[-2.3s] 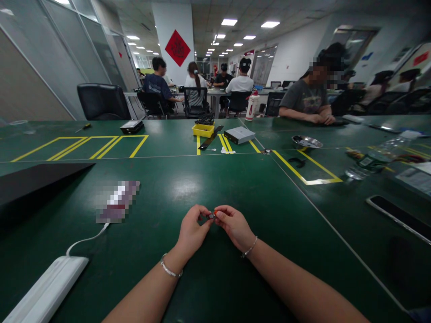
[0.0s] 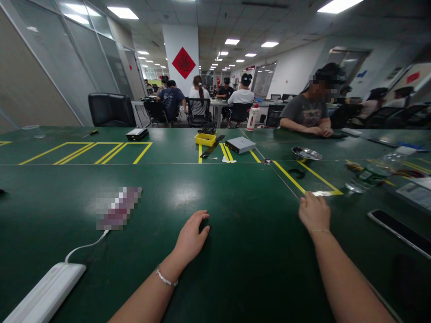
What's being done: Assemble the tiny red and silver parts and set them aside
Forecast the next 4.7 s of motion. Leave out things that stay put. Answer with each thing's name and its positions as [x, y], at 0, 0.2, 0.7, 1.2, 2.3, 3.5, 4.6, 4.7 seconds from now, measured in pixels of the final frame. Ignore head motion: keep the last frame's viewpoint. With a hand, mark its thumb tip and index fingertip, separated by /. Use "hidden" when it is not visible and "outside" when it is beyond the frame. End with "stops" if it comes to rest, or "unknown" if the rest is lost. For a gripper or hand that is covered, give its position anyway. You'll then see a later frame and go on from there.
tiny silver and black part: [311, 206] [318, 208] [318, 208] [316, 208] [293, 196] [214, 217] [209, 222] [209, 221]
tiny red cap: hidden [323, 207] [323, 207] hidden hidden hidden [218, 226] [218, 225]
left hand: [207, 228]/[211, 217] [209, 230]/[212, 214] [211, 236]/[215, 217] [211, 236]/[216, 221] [212, 233]/[215, 222] [211, 219]/[213, 218] [206, 218]/[210, 223] [207, 219]/[210, 223]
right hand: [302, 199]/[300, 193] [255, 204]/[250, 194] [271, 200]/[270, 186] [321, 209]/[317, 204] [293, 200]/[292, 196] [313, 210]/[312, 208] [219, 221]/[219, 222] [220, 222]/[219, 223]

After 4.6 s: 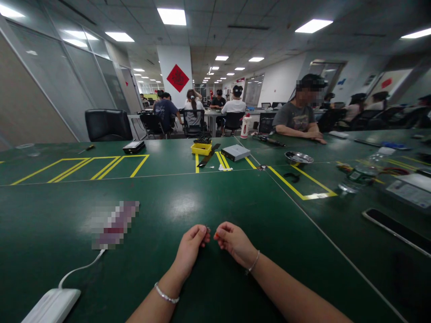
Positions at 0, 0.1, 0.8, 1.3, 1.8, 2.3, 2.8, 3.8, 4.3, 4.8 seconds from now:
left hand: [205, 228]/[210, 233] [206, 229]/[210, 233] [202, 228]/[208, 239] [210, 234]/[210, 230] [205, 228]/[208, 238] [208, 231]/[209, 233] [212, 240]/[209, 236] stops
right hand: [218, 230]/[219, 232] [219, 232]/[218, 233] [218, 236]/[217, 232] [219, 240]/[217, 235] [221, 238]/[218, 233] [221, 238]/[220, 233] [221, 235]/[220, 229] [222, 231]/[219, 229] [217, 239]/[217, 231] [216, 237]/[211, 232]

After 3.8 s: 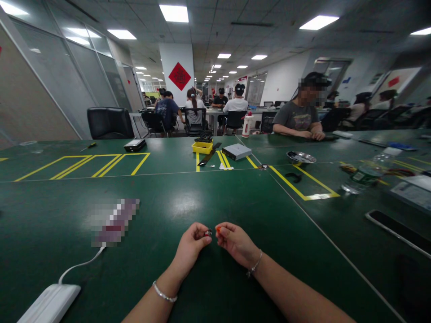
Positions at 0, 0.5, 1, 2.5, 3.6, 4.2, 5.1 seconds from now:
tiny silver and black part: [209, 233] [210, 236] [208, 235] hidden [312, 209] [305, 206] [249, 224]
tiny red cap: [218, 231] [215, 233] [213, 232] hidden [316, 212] stops
left hand: [211, 238]/[208, 234] [211, 240]/[210, 237] [210, 238]/[208, 238] [203, 235]/[203, 225] [211, 247]/[212, 228] [211, 247]/[211, 227] [215, 241]/[217, 248]
right hand: [221, 230]/[218, 229] [216, 238]/[216, 231] [215, 236]/[210, 231] unknown

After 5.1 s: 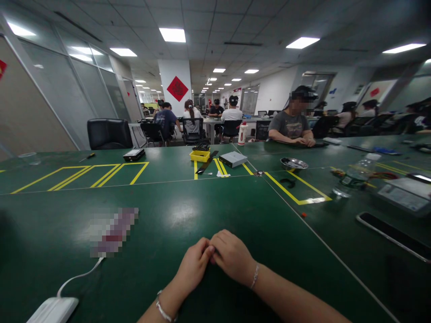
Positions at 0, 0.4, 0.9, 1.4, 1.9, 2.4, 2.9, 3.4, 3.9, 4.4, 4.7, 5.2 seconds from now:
tiny silver and black part: [246, 228] [209, 241] [202, 235] [200, 229] [207, 239] [205, 232] [211, 242] [209, 234] [209, 237] [204, 230] [206, 232] [204, 229]
tiny red cap: [304, 215] [304, 215] [275, 222] [245, 229] [214, 235] [214, 235] [214, 233] [216, 233] [216, 238] [215, 236] [215, 234] [213, 238]
left hand: [213, 246]/[216, 253] [210, 243]/[213, 245] [206, 240]/[202, 236] [202, 233]/[205, 228] [209, 244]/[205, 240] [203, 234]/[209, 237] [211, 247]/[208, 243] [208, 238]/[212, 241] [210, 239]/[208, 238] [206, 234]/[206, 233] [208, 236]/[205, 235] [205, 232]/[210, 235]
right hand: [214, 252]/[212, 251] [234, 233]/[230, 218] [294, 215]/[292, 211] [255, 213]/[255, 211] [219, 234]/[218, 234] [218, 236]/[215, 233] [218, 238]/[220, 231] [220, 230]/[217, 232] [218, 232]/[215, 233] [218, 235]/[216, 234] [219, 234]/[216, 231] [217, 238]/[216, 233]

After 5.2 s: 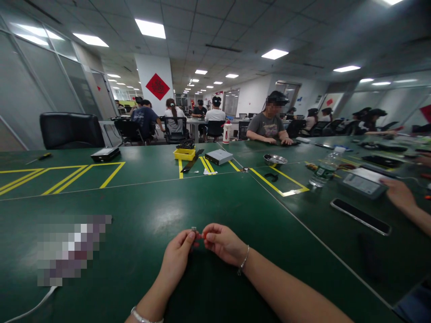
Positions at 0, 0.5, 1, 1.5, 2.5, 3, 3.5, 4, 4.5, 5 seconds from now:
tiny silver and black part: [194, 230] [196, 235] [198, 234] [194, 234] [195, 237] [194, 236] [195, 240] [197, 236] [198, 238] [198, 241]
left hand: [195, 233]/[200, 236] [199, 238]/[197, 243] [199, 239]/[200, 234] [195, 235]/[197, 242] [197, 239]/[195, 242] [192, 233]/[197, 246] [197, 244]/[196, 238] [198, 239]/[196, 235] [199, 242]/[200, 235] [201, 245]/[202, 234]
right hand: [208, 238]/[207, 233] [209, 231]/[206, 231] [208, 238]/[206, 233] [207, 238]/[205, 232] [208, 233]/[204, 232] [206, 248]/[205, 239] [210, 230]/[207, 231] [208, 236]/[203, 240] [208, 240]/[206, 233] [207, 240]/[204, 236]

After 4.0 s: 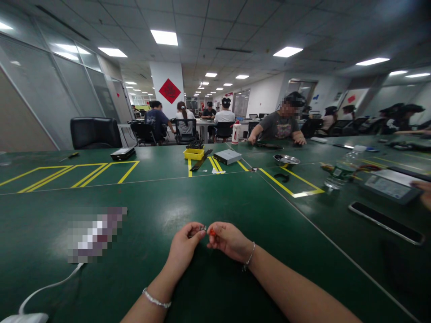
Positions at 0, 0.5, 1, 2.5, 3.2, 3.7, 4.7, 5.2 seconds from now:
left hand: [204, 232]/[203, 229] [206, 234]/[207, 228] [207, 237]/[209, 227] [204, 234]/[204, 225] [205, 238]/[202, 227] [201, 229]/[200, 220] [203, 229]/[206, 227] [205, 234]/[205, 229]
right hand: [214, 229]/[209, 233] [214, 233]/[213, 227] [213, 232]/[211, 229] [214, 228]/[212, 228] [214, 233]/[212, 229] stops

